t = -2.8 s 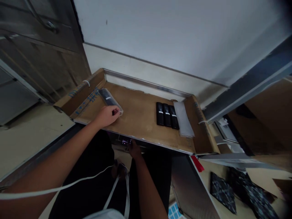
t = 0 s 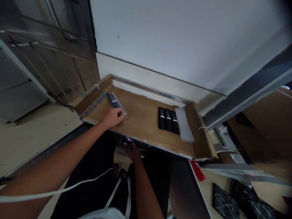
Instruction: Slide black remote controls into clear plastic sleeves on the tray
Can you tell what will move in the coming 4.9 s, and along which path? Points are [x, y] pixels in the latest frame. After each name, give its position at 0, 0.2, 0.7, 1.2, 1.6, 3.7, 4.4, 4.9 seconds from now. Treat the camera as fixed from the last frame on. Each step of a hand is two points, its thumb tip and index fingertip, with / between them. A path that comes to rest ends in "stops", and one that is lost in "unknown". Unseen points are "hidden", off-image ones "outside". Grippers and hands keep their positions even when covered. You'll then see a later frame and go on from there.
right hand: [128, 147]/[132, 141] [131, 145]/[131, 142] [132, 146]/[133, 141] [132, 146]/[134, 141] [132, 145]/[134, 141] [130, 140]/[131, 141] [132, 144]/[131, 140] unknown

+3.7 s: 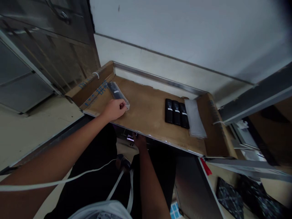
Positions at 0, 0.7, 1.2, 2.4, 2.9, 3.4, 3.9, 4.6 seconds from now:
black remote control: [117, 94] [117, 94] [117, 94] [138, 106] [139, 106] [145, 109] [146, 108] [154, 103]
clear plastic sleeve: [119, 96] [119, 96] [119, 96] [139, 109] [140, 109] [146, 111] [147, 110] [154, 106]
left hand: [126, 107]/[125, 108] [126, 107]/[125, 108] [125, 107]/[125, 108] [147, 123]/[147, 125] [131, 97]/[134, 94] [134, 96]/[137, 96] [136, 92]/[135, 99] [149, 83]/[147, 90]

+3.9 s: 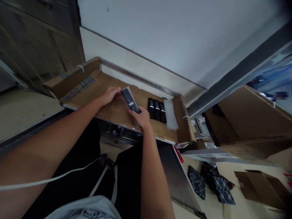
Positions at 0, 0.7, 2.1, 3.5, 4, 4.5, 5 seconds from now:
black remote control: [131, 104] [138, 99] [142, 102] [146, 101] stops
clear plastic sleeve: [132, 106] [138, 102] hidden [108, 104] [108, 104] [110, 107] [109, 107]
left hand: [122, 89]/[121, 96] [134, 81]/[132, 87] unknown
right hand: [130, 110]/[134, 114] [132, 110]/[134, 111] [138, 110]/[142, 103] [141, 103]/[140, 100] [132, 98]/[131, 102] [135, 98]/[133, 102] [135, 98]/[133, 102]

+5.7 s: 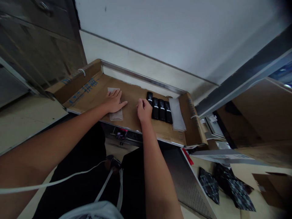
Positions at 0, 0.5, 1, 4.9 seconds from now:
right hand: [141, 99]/[138, 104] [120, 132]/[126, 129] [119, 126]/[121, 125] [125, 137]/[125, 137]

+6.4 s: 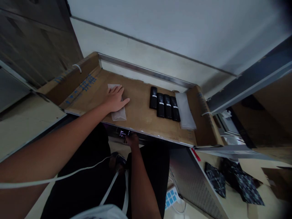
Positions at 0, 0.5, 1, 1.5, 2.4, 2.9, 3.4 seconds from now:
right hand: [126, 135]/[127, 136] [127, 136]/[128, 135] [127, 133]/[128, 133] [130, 131]/[132, 133] [132, 131]/[132, 132] [129, 132]/[130, 133] unknown

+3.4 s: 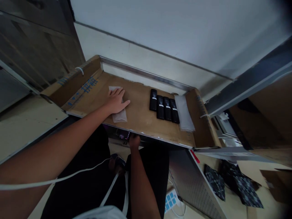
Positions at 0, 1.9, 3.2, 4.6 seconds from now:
clear plastic sleeve: [118, 105] [118, 105] [138, 114] [125, 91]
left hand: [129, 101]/[126, 90] [129, 101]/[126, 91] [126, 92]/[126, 93] [130, 103]/[129, 104]

